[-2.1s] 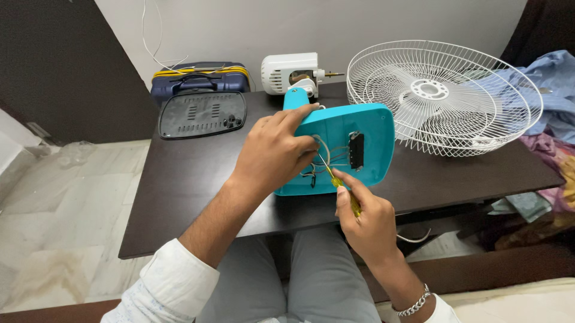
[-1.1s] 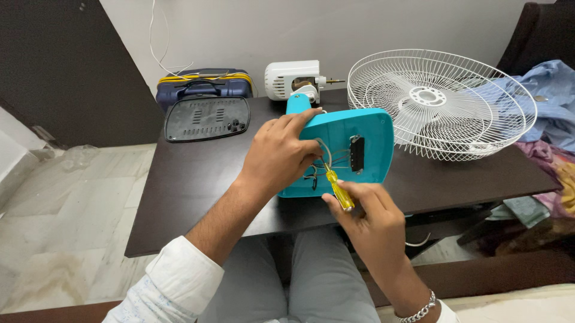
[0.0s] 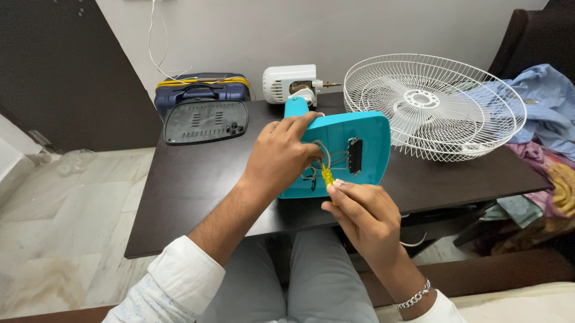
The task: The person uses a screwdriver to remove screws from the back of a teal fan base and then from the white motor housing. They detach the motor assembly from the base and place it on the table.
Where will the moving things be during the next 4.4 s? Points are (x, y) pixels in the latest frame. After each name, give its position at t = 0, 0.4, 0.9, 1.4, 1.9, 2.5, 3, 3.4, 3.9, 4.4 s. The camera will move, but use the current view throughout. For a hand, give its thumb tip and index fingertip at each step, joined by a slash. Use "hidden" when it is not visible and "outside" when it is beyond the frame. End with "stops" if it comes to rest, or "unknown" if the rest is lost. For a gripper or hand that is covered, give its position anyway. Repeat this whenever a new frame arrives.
yellow-handled screwdriver: (328, 178) (328, 175) (331, 175) (332, 173) (336, 170) (336, 172) (342, 179) (338, 181) (334, 182) (329, 184)
right hand: (322, 203)/(328, 186) (327, 202)/(325, 191) (321, 200)/(329, 189) (335, 197)/(335, 193) (334, 191)/(334, 177) (339, 202)/(328, 196) (355, 213)/(347, 195) (351, 209)/(353, 198) (348, 209)/(340, 187) (339, 213)/(327, 198)

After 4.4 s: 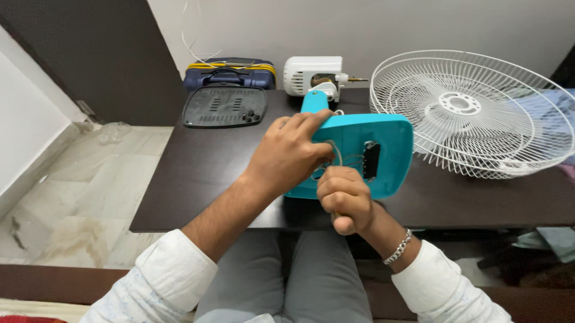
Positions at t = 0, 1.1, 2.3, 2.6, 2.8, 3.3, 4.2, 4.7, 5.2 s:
yellow-handled screwdriver: (334, 193) hidden (346, 201) (346, 191) (345, 197) (357, 204) (346, 195) (335, 185) (292, 222)
small metal screw: hidden hidden hidden hidden hidden hidden hidden (339, 160) (265, 117)
left hand: (328, 158)/(325, 157) (328, 160)/(324, 154) (328, 161)/(323, 157) (330, 162)/(324, 157) (330, 162)/(322, 156) (332, 163)/(323, 154) (338, 169)/(327, 156) (334, 160)/(322, 150) (260, 120)/(260, 110)
right hand: (339, 228)/(331, 207) (343, 247)/(331, 223) (316, 234)/(335, 209) (326, 199)/(352, 181) (323, 194)/(348, 192) (329, 210)/(349, 204) (331, 184)/(347, 187) (314, 179)/(338, 175) (280, 214)/(295, 215)

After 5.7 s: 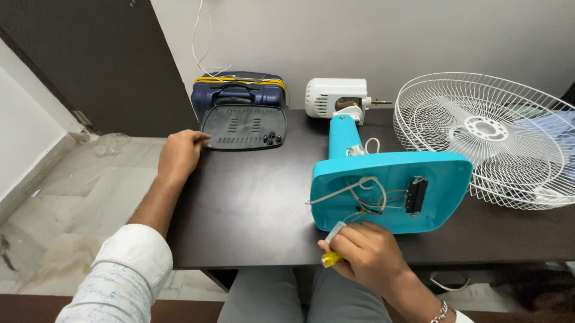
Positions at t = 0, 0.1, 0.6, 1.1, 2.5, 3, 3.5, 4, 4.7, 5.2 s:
yellow-handled screwdriver: (335, 257) (335, 255) (351, 251) (401, 238) (445, 258) (443, 259) (439, 253) (440, 253) (438, 260) (437, 262)
teal fan base with white motor: (388, 191) (388, 191) (388, 191) (388, 191) (377, 188) (373, 186) (375, 186) (373, 184) stops
left hand: (204, 139)/(207, 136) (202, 143)/(209, 138) (215, 140)/(214, 136) (350, 154)/(348, 146) (407, 211)/(426, 198) (410, 220)/(424, 202) (410, 225)/(418, 224) (407, 220)/(414, 220) (406, 222)/(412, 220) (408, 228)/(418, 225)
right hand: (319, 245)/(339, 252) (319, 244)/(338, 248) (335, 239)/(353, 242) (380, 246)/(400, 235) (441, 259)/(454, 264) (437, 261)/(446, 260) (443, 260)/(435, 243) (440, 258)/(451, 260) (428, 273)/(443, 252) (429, 271)/(445, 262)

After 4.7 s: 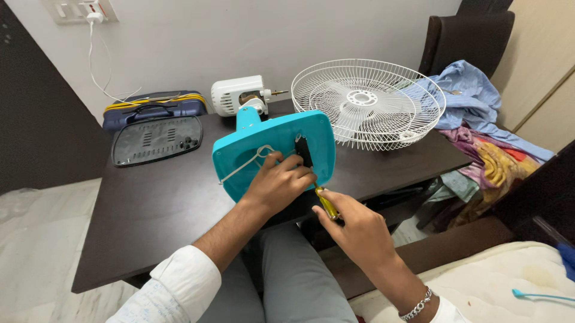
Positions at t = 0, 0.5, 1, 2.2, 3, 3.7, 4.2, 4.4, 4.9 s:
yellow-handled screwdriver: (323, 197) (323, 199) (323, 201) (325, 200) (327, 199) (329, 193) (335, 195) (334, 201) (334, 212)
left hand: (304, 180)/(309, 178) (305, 184)/(313, 180) (306, 184)/(313, 180) (293, 136)/(297, 111) (285, 129)/(260, 127) (291, 131)/(264, 140) (289, 131)/(265, 141) (289, 132)/(266, 141) (279, 131)/(255, 132)
right hand: (318, 210)/(324, 190) (319, 208)/(328, 197) (318, 205)/(331, 205) (316, 206)/(313, 208) (330, 192)/(307, 189) (330, 200)/(334, 198) (336, 189)/(320, 182) (333, 193)/(317, 186) (330, 198)/(315, 204)

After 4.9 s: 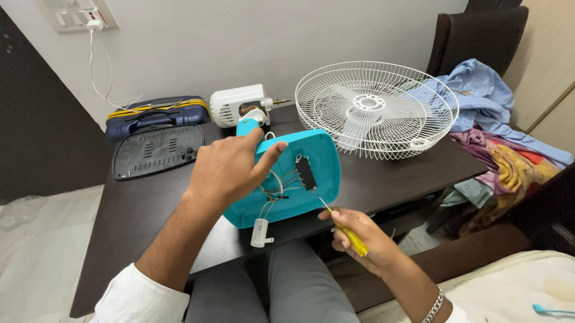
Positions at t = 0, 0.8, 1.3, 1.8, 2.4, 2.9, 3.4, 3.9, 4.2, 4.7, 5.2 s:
yellow-handled screwdriver: (342, 226) (335, 221) (337, 221) (337, 223) (335, 226) (329, 215) (338, 219) (326, 231) (323, 234) (334, 220) (338, 220)
left hand: (281, 145)/(257, 146) (283, 145)/(262, 141) (284, 145)/(262, 142) (285, 146)/(263, 145) (282, 144)/(262, 145) (285, 146)/(262, 147) (321, 209)/(333, 199) (314, 206)/(318, 201) (311, 203)/(314, 199) (310, 201)/(314, 197) (309, 189)/(327, 178)
right hand: (338, 212)/(321, 217) (333, 207)/(311, 214) (334, 208)/(313, 213) (330, 208)/(312, 211) (326, 212)/(313, 211) (322, 215)/(329, 215) (321, 217)/(339, 222) (318, 215)/(318, 224) (328, 236)/(303, 240) (334, 235)/(339, 212) (339, 235)/(341, 213)

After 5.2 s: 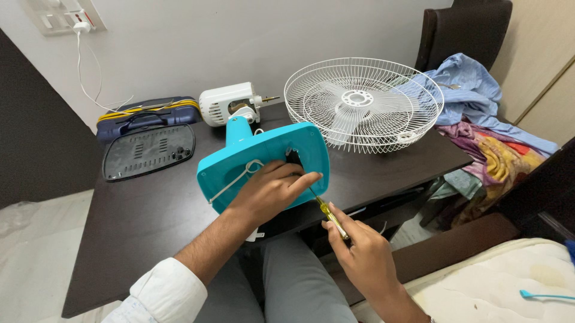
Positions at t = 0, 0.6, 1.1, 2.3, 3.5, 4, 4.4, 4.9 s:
left hand: (300, 184)/(317, 172) (303, 189)/(316, 182) (302, 193)/(307, 190) (300, 192)/(306, 190) (302, 192)/(305, 192) (302, 192)/(302, 192) (302, 193)/(301, 191) (300, 191)/(309, 186)
right hand: (329, 227)/(331, 206) (326, 226)/(326, 207) (314, 234)/(320, 215) (325, 226)/(336, 214) (324, 236)/(328, 224) (323, 241)/(323, 222) (320, 240)/(322, 220) (335, 237)/(324, 228)

